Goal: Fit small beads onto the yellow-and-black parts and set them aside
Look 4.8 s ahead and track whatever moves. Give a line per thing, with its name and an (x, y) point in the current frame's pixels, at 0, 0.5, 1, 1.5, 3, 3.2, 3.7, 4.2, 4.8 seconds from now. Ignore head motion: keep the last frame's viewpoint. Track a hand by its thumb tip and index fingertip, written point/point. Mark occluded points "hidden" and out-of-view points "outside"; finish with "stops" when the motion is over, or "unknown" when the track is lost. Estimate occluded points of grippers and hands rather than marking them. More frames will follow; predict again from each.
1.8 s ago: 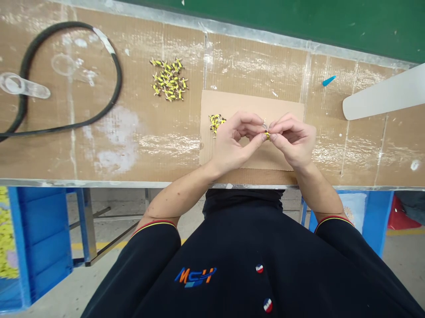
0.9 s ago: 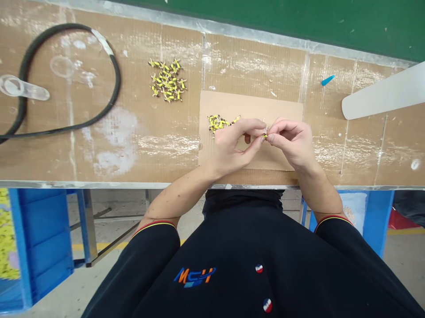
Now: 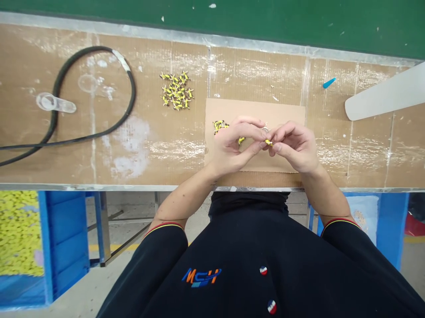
yellow-and-black part: (268, 142) (271, 142) (269, 140) (188, 92) hidden hidden hidden hidden hidden
left hand: (267, 148)/(266, 142) (269, 152)/(265, 142) (267, 146)/(263, 142) (186, 95)/(184, 93) (216, 123)/(224, 122) (215, 120)/(223, 119) (211, 104)/(217, 109) (211, 106)/(217, 110) (208, 104)/(215, 111)
right hand: (272, 150)/(275, 144) (272, 152)/(282, 148) (269, 151)/(280, 148) (297, 123)/(301, 123) (285, 141)/(284, 143) (283, 141)/(282, 145) (281, 140)/(279, 141) (281, 140)/(279, 144) (291, 132)/(289, 137)

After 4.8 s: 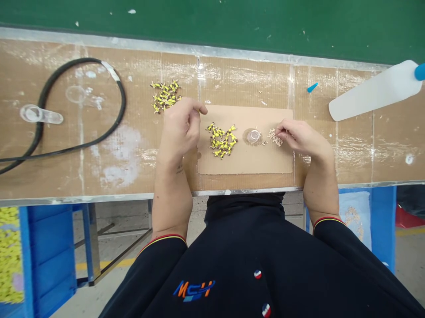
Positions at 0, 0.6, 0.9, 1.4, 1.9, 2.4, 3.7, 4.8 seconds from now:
small beige bead: hidden (279, 129) (271, 140) (263, 147) (262, 144) (261, 146) (258, 137) (264, 141)
left hand: (198, 110)/(206, 117) (200, 108)/(209, 115) (246, 141)/(249, 130) (261, 148)/(261, 150) (263, 148)/(260, 147) (262, 147)/(255, 152) (227, 114)/(229, 114) (262, 145)/(261, 138)
right hand: (281, 134)/(280, 139) (281, 132)/(281, 131) (269, 143)/(278, 126) (260, 155)/(274, 127) (263, 147)/(282, 138) (261, 150)/(281, 146) (262, 140)/(271, 132) (267, 147)/(285, 134)

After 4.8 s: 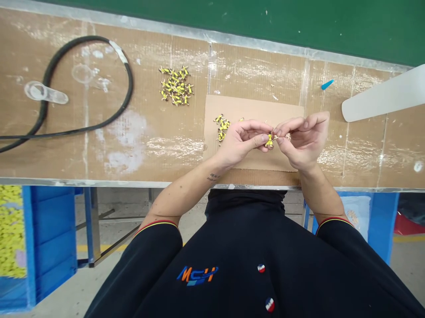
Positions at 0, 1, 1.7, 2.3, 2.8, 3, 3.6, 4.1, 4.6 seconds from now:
yellow-and-black part: (270, 140) (267, 142) (266, 147) (264, 150) (266, 144) (268, 145) (223, 100) (189, 92) hidden
left hand: (273, 140)/(271, 133) (274, 139)/(270, 134) (274, 143)/(267, 130) (273, 148)/(268, 129) (273, 144)/(263, 127) (271, 149)/(263, 127) (221, 106)/(220, 98) (183, 99)/(183, 92) (215, 133)/(219, 125)
right hand: (278, 142)/(297, 131) (271, 141)/(284, 151) (270, 144)/(279, 153) (268, 148)/(277, 157) (274, 146)/(295, 144) (273, 147)/(293, 145) (281, 140)/(302, 135) (297, 129)/(305, 132) (287, 138)/(285, 139)

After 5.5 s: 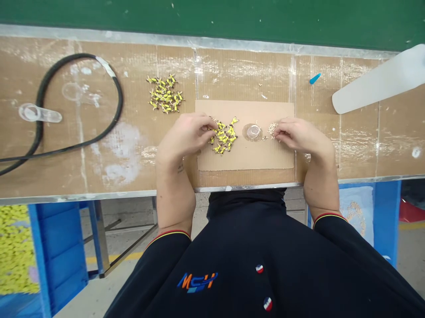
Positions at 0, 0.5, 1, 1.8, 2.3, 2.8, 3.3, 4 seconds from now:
yellow-and-black part: hidden hidden hidden hidden hidden hidden (220, 116) (231, 113)
small beige bead: hidden hidden (283, 130) (269, 139) (265, 142) (263, 141) (260, 134) (260, 133)
left hand: (212, 133)/(217, 133) (209, 121)/(215, 119) (210, 114)/(218, 113) (259, 143)/(264, 139) (264, 146)/(263, 144) (261, 143)/(260, 142) (221, 113)/(223, 115) (237, 112)/(238, 110)
right hand: (277, 135)/(275, 141) (280, 133)/(279, 139) (286, 133)/(284, 134) (270, 140)/(279, 132) (264, 148)/(281, 134) (263, 144)/(283, 128) (262, 133)/(275, 129) (261, 134)/(268, 129)

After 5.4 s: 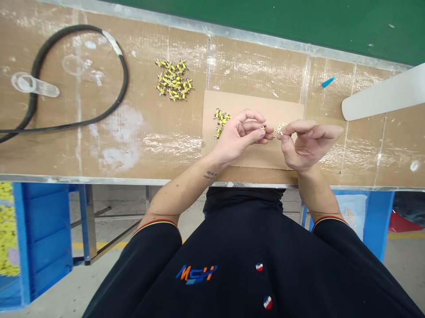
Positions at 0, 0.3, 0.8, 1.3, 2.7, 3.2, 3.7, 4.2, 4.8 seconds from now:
yellow-and-black part: (264, 127) (266, 130) (267, 140) (267, 140) (266, 144) stops
small beige bead: (282, 134) (280, 135) (271, 135) (270, 134) hidden hidden hidden hidden hidden
left hand: (269, 133)/(262, 125) (270, 134)/(263, 129) (274, 138)/(267, 133) (274, 138)/(266, 133) (275, 142)/(264, 137) stops
right hand: (280, 143)/(303, 137) (280, 139)/(301, 140) (272, 142)/(292, 150) (271, 142)/(289, 152) (271, 142)/(280, 152) (269, 144)/(277, 152) (270, 143)/(282, 153) (270, 145)/(283, 152) (271, 145)/(291, 146)

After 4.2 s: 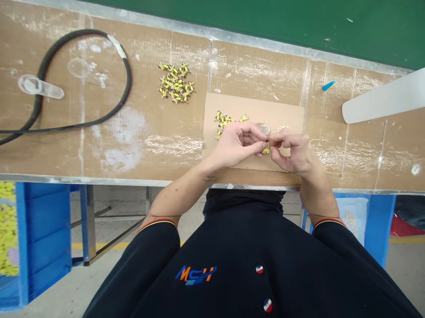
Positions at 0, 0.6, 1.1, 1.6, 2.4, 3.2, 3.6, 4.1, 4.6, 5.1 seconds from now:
yellow-and-black part: (266, 149) (267, 148) (270, 146) (269, 146) (270, 143) (271, 144) (271, 146) (270, 147) (270, 143) (267, 140)
left hand: (276, 148)/(264, 142) (276, 146)/(266, 142) (271, 148)/(270, 146) (266, 145)/(269, 148) (270, 145)/(269, 142) (269, 145)/(271, 147) (271, 148)/(271, 147) (270, 148)/(270, 149) (268, 145)/(273, 137) (264, 142)/(264, 136)
right hand: (271, 147)/(283, 154) (271, 147)/(291, 148) (269, 147)/(295, 134) (267, 145)/(294, 135) (268, 148)/(289, 131) (267, 144)/(290, 136) (270, 145)/(287, 133) (266, 145)/(289, 138) (277, 149)/(288, 139) (271, 150)/(283, 142)

